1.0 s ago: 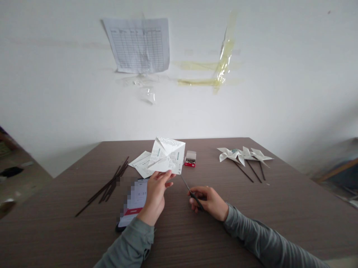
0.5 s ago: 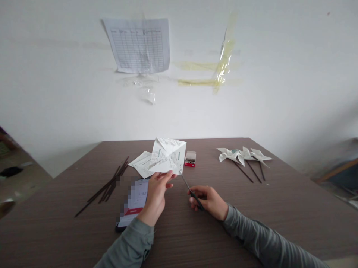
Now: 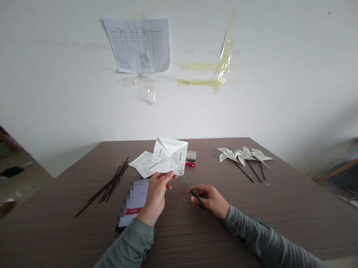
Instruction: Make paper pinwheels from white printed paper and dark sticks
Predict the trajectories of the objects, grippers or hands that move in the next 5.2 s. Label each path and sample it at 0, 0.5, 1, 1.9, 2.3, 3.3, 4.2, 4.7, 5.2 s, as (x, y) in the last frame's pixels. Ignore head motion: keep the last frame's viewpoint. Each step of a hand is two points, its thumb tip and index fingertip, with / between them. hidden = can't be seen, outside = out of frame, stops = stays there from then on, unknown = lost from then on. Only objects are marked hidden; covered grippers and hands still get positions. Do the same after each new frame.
white printed paper square with diagonal cuts: (169, 156) (170, 157) (171, 157) (172, 157) (173, 157) (174, 158) stops

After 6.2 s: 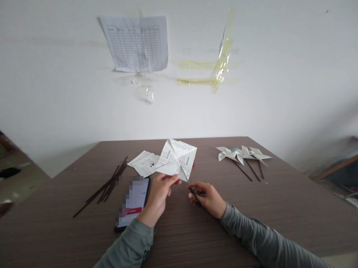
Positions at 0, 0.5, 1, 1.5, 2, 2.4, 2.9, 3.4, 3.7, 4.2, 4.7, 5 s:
white printed paper square with diagonal cuts: (177, 159) (178, 159) (178, 160) (178, 160) (179, 161) (179, 161) (180, 161) (179, 161) (179, 161) (174, 166) (186, 173) (187, 173)
black-handled scissors: (189, 185) (189, 185) (189, 184) (189, 184) (189, 184) (189, 184) (190, 184) (189, 183) (190, 184) (196, 186) (207, 172) (206, 174)
left hand: (180, 175)/(174, 179) (182, 175)/(175, 179) (182, 176)/(175, 180) (181, 176)/(175, 180) (183, 177)/(175, 180) (183, 177)/(176, 180) (185, 177)/(175, 180) (183, 177)/(175, 180) (181, 175)/(175, 178) (178, 173)/(173, 175) (185, 177)/(181, 182) (185, 178)/(180, 184)
right hand: (180, 197)/(186, 194) (180, 196)/(186, 192) (180, 195)/(186, 192) (180, 195)/(186, 192) (180, 194)/(186, 191) (180, 194)/(186, 192) (180, 194)/(186, 192) (180, 195)/(186, 192) (181, 195)/(186, 191) (190, 190)/(190, 185) (201, 175)/(202, 171) (198, 178)/(203, 173)

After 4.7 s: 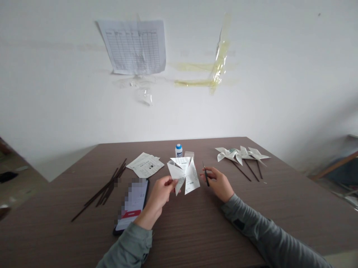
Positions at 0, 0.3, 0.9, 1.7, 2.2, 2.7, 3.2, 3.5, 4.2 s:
white printed paper square with diagonal cuts: (185, 174) (186, 174) (188, 171) (186, 170) (186, 173) (186, 169) (177, 163) (172, 162) (166, 161)
black-handled scissors: (205, 173) (204, 175) (207, 174) (200, 175) (202, 175) (202, 176) (202, 183) (197, 186) (190, 194)
left hand: (184, 179)/(179, 183) (183, 179)/(179, 185) (185, 181)/(179, 182) (187, 180)/(181, 179) (188, 184)/(184, 182) (187, 186)/(184, 183) (180, 179)/(174, 178) (177, 176)/(169, 178) (173, 173)/(166, 175)
right hand: (200, 176)/(200, 172) (196, 179)/(201, 174) (198, 176)/(204, 171) (193, 181)/(197, 176) (193, 179)/(199, 175) (192, 178)/(200, 174) (194, 180)/(198, 179) (189, 188)/(193, 187) (181, 200)/(189, 198)

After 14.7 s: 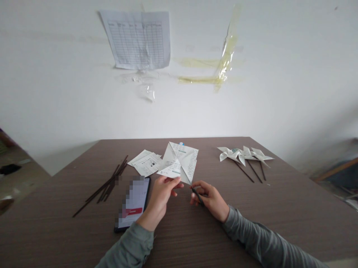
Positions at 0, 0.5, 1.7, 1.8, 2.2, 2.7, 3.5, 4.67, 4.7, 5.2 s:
white printed paper square with diagonal cuts: (179, 161) (179, 161) (179, 161) (179, 161) (178, 166) (180, 173) (187, 179) (190, 184) stops
black-handled scissors: (191, 187) (191, 187) (191, 186) (191, 186) (196, 190) (203, 185) (203, 183) (199, 178) (198, 177) (192, 179)
right hand: (183, 196)/(189, 193) (183, 195)/(190, 192) (183, 194)/(189, 193) (183, 195)/(189, 193) (187, 197)/(193, 195) (195, 188)/(198, 184) (206, 189)/(198, 182) (205, 179)/(199, 180) (204, 179)/(198, 180) (200, 178)/(195, 180)

